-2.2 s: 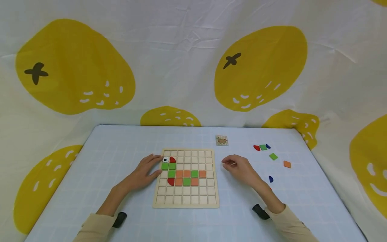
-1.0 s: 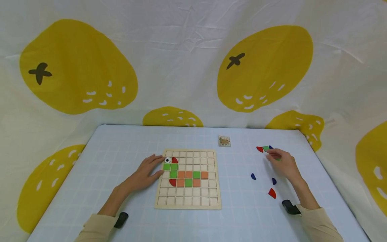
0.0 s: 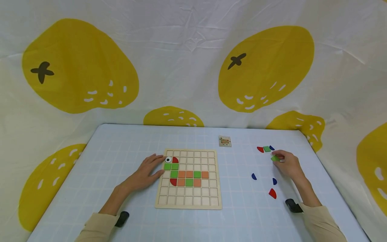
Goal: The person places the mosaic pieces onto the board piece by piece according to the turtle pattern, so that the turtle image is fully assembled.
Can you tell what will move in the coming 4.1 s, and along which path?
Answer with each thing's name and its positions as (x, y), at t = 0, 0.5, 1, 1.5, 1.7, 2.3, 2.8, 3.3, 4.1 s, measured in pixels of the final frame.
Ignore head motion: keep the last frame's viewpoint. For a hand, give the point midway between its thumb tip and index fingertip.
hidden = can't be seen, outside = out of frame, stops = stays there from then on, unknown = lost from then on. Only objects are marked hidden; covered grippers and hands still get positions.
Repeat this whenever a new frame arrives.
light green square tile: (275, 159) (274, 160) (272, 159) (260, 161) (254, 162) (236, 164) (220, 169) (207, 176) (205, 183)
right hand: (274, 160) (274, 162) (272, 161) (261, 161) (256, 161) (238, 164) (221, 170) (208, 177) (206, 183)

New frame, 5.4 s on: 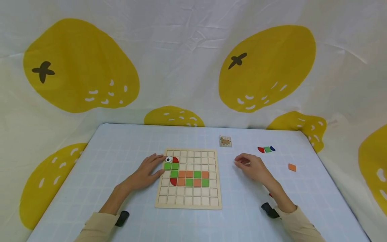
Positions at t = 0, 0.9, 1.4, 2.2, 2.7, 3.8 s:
darker green square tile: (267, 149) (267, 149) (266, 149) (267, 150) (264, 152) (233, 155)
right hand: (235, 164) (258, 152) (264, 149) (267, 152) (264, 152) (235, 155)

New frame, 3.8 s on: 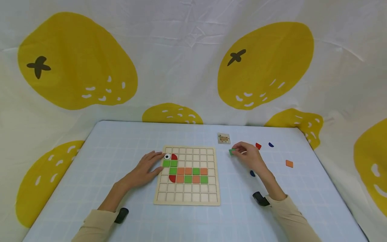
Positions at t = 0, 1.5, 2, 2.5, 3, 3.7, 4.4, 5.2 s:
darker green square tile: (232, 152) (193, 160) (189, 163) stops
right hand: (233, 152) (194, 160) (189, 163) (188, 164) (198, 161) (223, 158) (249, 156) (278, 159)

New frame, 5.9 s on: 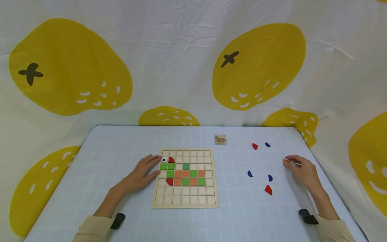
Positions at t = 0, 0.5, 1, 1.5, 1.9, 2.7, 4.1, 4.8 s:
orange square tile: (286, 163) (286, 162) (284, 164) (271, 159) (260, 157) (235, 154) (197, 161) (193, 167)
right hand: (286, 162) (286, 163) (283, 163) (271, 159) (260, 156) (234, 154) (197, 162) (193, 167)

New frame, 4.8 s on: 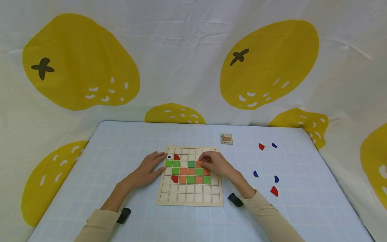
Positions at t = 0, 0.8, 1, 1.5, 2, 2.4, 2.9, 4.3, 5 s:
red quarter-circle tile: (262, 146) (262, 146) (262, 146) (262, 146) (262, 146) (262, 146) (262, 145) (255, 149) (239, 150)
right hand: (198, 165) (206, 161) (213, 159) (230, 155) (245, 149) (256, 147) (260, 146) (253, 150) (238, 150)

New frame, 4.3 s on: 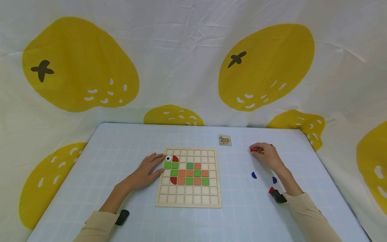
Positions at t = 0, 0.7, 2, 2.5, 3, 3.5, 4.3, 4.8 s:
red quarter-circle tile: (253, 150) (237, 152) (198, 154) (189, 158) (183, 163) stops
right hand: (252, 152) (236, 152) (197, 155) (186, 158) (180, 163) (181, 166) (186, 163) (199, 162)

